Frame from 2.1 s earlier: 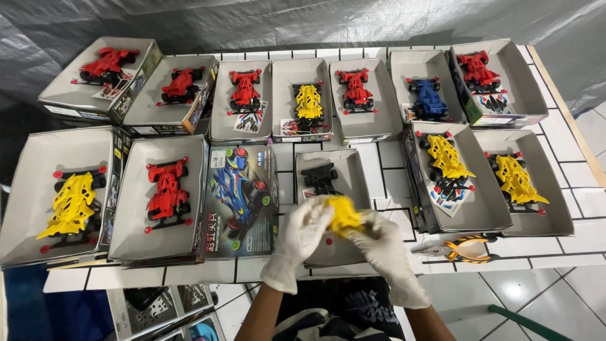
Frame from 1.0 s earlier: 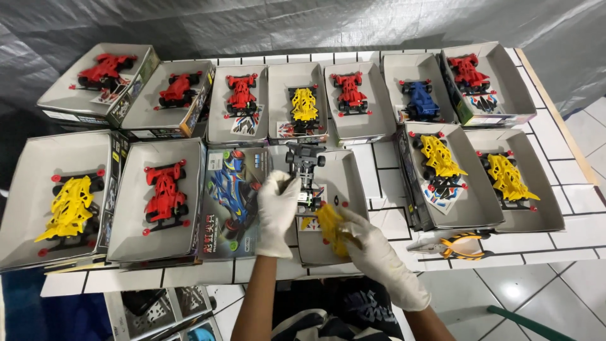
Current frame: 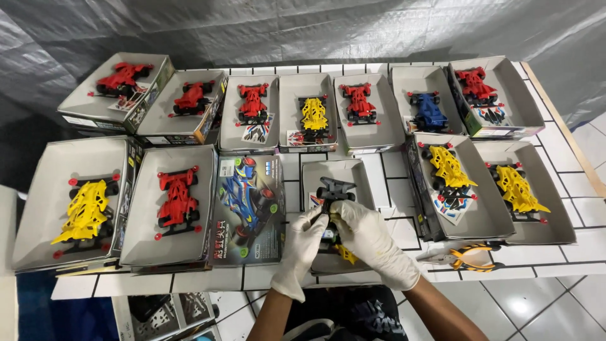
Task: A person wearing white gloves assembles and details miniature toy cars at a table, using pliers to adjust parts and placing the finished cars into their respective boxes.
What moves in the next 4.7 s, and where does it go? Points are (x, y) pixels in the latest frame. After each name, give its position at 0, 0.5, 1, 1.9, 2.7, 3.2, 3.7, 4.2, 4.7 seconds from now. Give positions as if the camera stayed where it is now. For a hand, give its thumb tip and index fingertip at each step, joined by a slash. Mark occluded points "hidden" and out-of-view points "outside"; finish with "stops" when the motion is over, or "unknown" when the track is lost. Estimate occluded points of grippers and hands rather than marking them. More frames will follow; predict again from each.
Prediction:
black toy car chassis: (333, 207) (313, 197) (327, 211) (320, 205) (330, 197) (313, 197) (312, 202) (319, 202) (317, 219)
left hand: (327, 217)/(323, 206) (308, 196)/(303, 190) (306, 209)/(309, 205) (312, 193)/(307, 199) (327, 187)/(323, 206) (300, 182)/(295, 188) (308, 222)/(303, 210) (317, 222)/(313, 213) (309, 237)/(305, 230)
right hand: (338, 217)/(332, 212) (363, 209)/(355, 201) (342, 220)/(339, 204) (334, 235)/(336, 226) (329, 235)/(329, 226) (351, 215)/(350, 207) (329, 216)/(333, 218) (330, 217)/(332, 223) (329, 222)/(332, 229)

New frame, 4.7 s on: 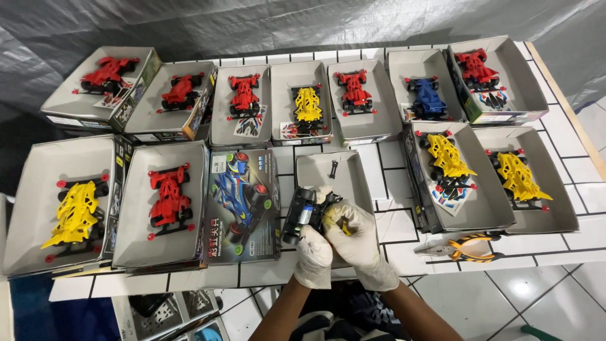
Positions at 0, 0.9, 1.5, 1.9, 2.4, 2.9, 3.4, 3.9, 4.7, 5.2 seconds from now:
black toy car chassis: (312, 214) (305, 194) (332, 197) (342, 194) (331, 186) (324, 200) (327, 198) (326, 197) (330, 199) (327, 194)
thin metal axle with wheel: hidden hidden hidden hidden hidden hidden hidden hidden (282, 228) (308, 235)
left hand: (305, 232)/(301, 225) (291, 193)/(287, 183) (309, 195)/(320, 193) (312, 201)/(320, 204) (316, 223)/(326, 214) (317, 231)/(317, 223) (315, 224)/(310, 211) (323, 221)/(318, 210) (267, 237)/(276, 230) (298, 241)/(310, 238)
right hand: (322, 218)/(325, 226) (341, 215)/(342, 217) (330, 225)/(330, 223) (320, 209)/(327, 205) (340, 220)/(340, 208) (344, 232)/(344, 216) (355, 214)/(353, 206) (339, 212)/(338, 203) (344, 214)/(341, 207) (347, 237)/(342, 216)

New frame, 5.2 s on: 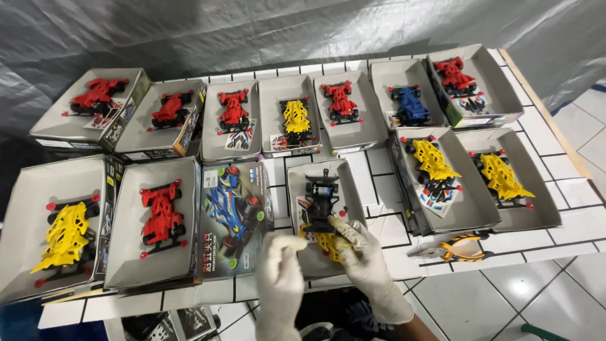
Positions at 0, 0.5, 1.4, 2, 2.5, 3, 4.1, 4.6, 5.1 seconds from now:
thin metal axle with wheel: (301, 242) (337, 241) (329, 233) (309, 246) (353, 256) hidden (346, 233) (346, 219) hidden
left hand: (291, 248)/(303, 245) (323, 235)/(327, 256) (333, 243)/(334, 236) (291, 242)/(300, 232) (262, 220)/(263, 223) (321, 235)/(327, 225) (346, 237)/(347, 237) (346, 223)/(345, 225) (314, 196)/(305, 192)
right hand: (340, 243)/(334, 221) (345, 257)/(346, 242) (334, 241)/(340, 235) (327, 235)/(317, 230) (338, 260)/(329, 260) (323, 241)/(333, 231) (350, 237)/(353, 231) (351, 225)/(358, 223) (346, 228)/(334, 214)

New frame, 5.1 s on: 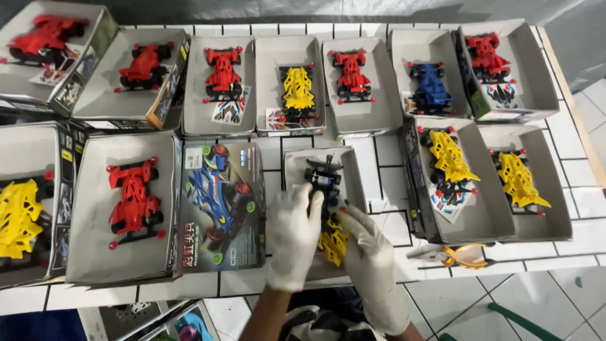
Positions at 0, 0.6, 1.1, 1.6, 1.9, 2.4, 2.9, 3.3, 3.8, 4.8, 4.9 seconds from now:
black toy car chassis: (323, 190) (323, 196) (324, 237) (321, 234) (327, 226) (336, 243) (377, 225) (350, 204) (325, 208) stops
thin metal axle with wheel: hidden hidden hidden hidden hidden hidden (257, 217) (296, 215) (277, 230) hidden hidden
left hand: (320, 198)/(309, 190) (326, 199)/(309, 197) (319, 222)/(309, 210) (307, 215)/(299, 208) (316, 209)/(309, 205) (315, 225)/(312, 227) (245, 229)/(250, 230) (287, 225)/(296, 226) (288, 229)/(289, 217) (331, 237)/(335, 253) (327, 237)/(338, 250)
right hand: (353, 234)/(341, 219) (356, 198)/(364, 179) (331, 225)/(330, 213) (367, 202)/(372, 190) (351, 185)/(338, 188) (312, 224)/(331, 206) (358, 205)/(356, 196) (319, 195)/(327, 186) (328, 200)/(325, 184) (337, 246)/(343, 236) (330, 246)/(338, 237)

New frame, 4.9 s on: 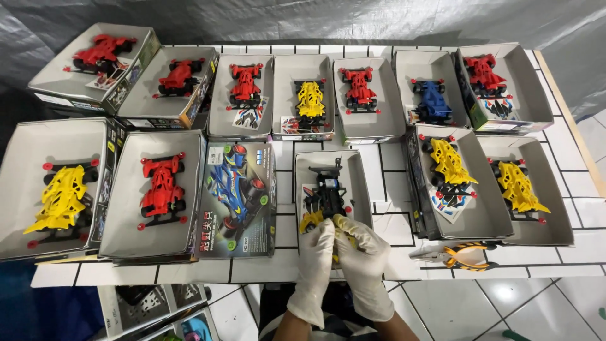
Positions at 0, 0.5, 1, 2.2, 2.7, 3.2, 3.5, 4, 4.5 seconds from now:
thin metal axle with wheel: hidden hidden hidden (311, 252) (303, 231) hidden hidden hidden hidden
left hand: (331, 222)/(341, 236) (319, 220)/(326, 236) (323, 227)/(330, 230) (317, 256)/(315, 238) (310, 237)/(309, 220) (335, 237)/(331, 231) (359, 238)/(357, 227) (353, 230)/(352, 225) (348, 228)/(346, 223)
right hand: (333, 230)/(341, 222) (323, 225)/(328, 216) (322, 223)/(333, 206) (329, 261)/(325, 268) (331, 248)/(327, 223) (353, 241)/(358, 233) (359, 240)/(368, 236) (357, 235)/(362, 236) (350, 234)/(360, 233)

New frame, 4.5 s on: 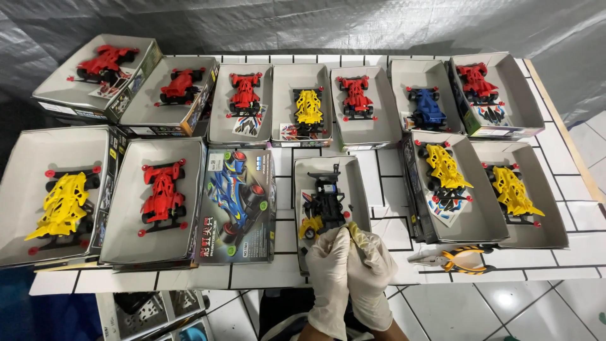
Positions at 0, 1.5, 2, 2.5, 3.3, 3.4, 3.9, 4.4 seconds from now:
black toy car chassis: (327, 199) (327, 199) (327, 199) (328, 199) (342, 291) (336, 260) (348, 215) (330, 205)
left hand: (347, 233)/(345, 228) (340, 239)/(345, 229) (323, 256)/(318, 234) (325, 218)/(305, 226) (311, 222)/(340, 217) (312, 215)/(338, 210) (320, 215)/(335, 205) (321, 215)/(318, 195)
right hand: (349, 238)/(359, 237) (349, 245)/(362, 242) (367, 243)/(360, 236) (348, 235)/(344, 218) (344, 252)/(345, 239) (350, 242)/(351, 230) (342, 240)/(350, 229) (339, 239)/(345, 231)

